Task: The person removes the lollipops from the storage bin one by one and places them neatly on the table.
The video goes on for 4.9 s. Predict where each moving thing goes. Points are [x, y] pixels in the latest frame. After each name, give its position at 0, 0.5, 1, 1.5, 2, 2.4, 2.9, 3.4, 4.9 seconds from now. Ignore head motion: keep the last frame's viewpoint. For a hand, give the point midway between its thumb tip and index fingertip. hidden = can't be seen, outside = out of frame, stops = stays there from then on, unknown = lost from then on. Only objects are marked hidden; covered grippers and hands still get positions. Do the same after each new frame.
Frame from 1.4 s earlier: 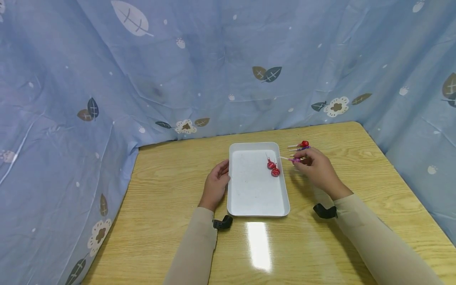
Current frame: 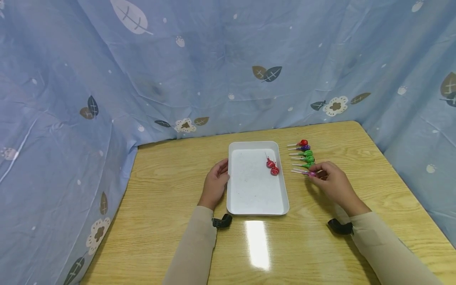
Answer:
right hand: [312, 175] [315, 179] [316, 180] [318, 179] [320, 173] [318, 170] [306, 169] [287, 166] [267, 162]

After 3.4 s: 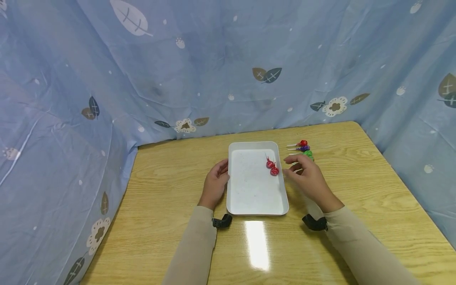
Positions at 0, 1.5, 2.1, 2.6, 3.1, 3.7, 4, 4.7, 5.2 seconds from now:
red lollipop: [270, 164] [269, 163] [261, 169] [261, 164] [263, 163] [264, 163] [264, 161] [273, 157] [285, 163]
right hand: [287, 166] [267, 163] [260, 172] [260, 167] [261, 166] [263, 166] [263, 164] [274, 159] [284, 163]

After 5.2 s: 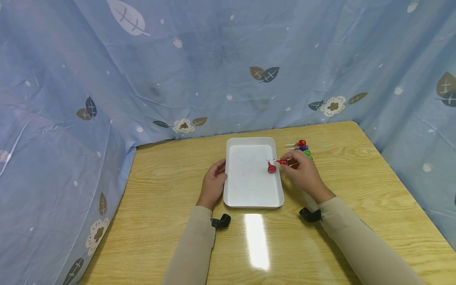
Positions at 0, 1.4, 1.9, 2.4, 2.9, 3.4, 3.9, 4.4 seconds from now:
red lollipop: [284, 162] [303, 170] [309, 173] [310, 177] [312, 180] [312, 184] stops
right hand: [283, 163] [303, 171] [310, 175] [311, 179] [314, 182] [313, 186] stops

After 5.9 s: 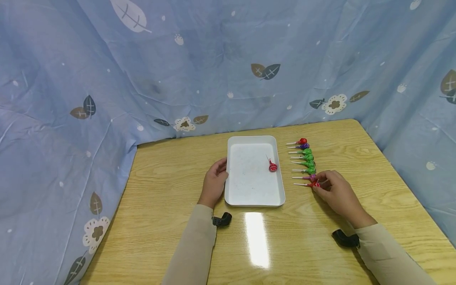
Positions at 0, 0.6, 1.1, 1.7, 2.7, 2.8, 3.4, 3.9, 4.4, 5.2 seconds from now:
right hand: [317, 184] [317, 183] [320, 180] [316, 179] [297, 173] [294, 172] [288, 165] [278, 162] [270, 161] [260, 163]

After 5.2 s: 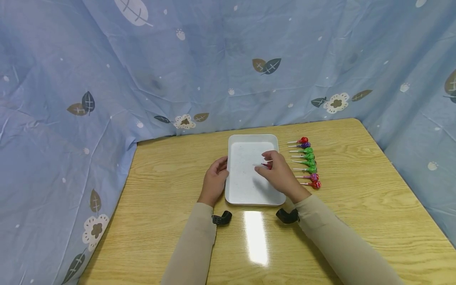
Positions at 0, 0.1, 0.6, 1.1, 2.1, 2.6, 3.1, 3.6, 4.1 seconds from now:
red lollipop: [269, 165] [269, 166] [264, 169] [259, 173] [258, 171] [264, 171] [267, 171] [274, 171] [285, 171]
right hand: [261, 162] [261, 162] [262, 169] [258, 173] [258, 173] [264, 173] [268, 173] [276, 173] [286, 174]

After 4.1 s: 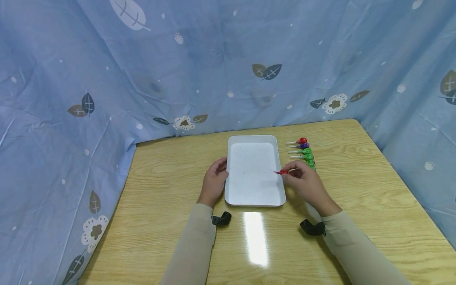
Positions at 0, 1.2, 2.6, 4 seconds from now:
red lollipop: [284, 172] [302, 181] [316, 191] [315, 192]
right hand: [285, 174] [303, 182] [318, 192] [317, 196]

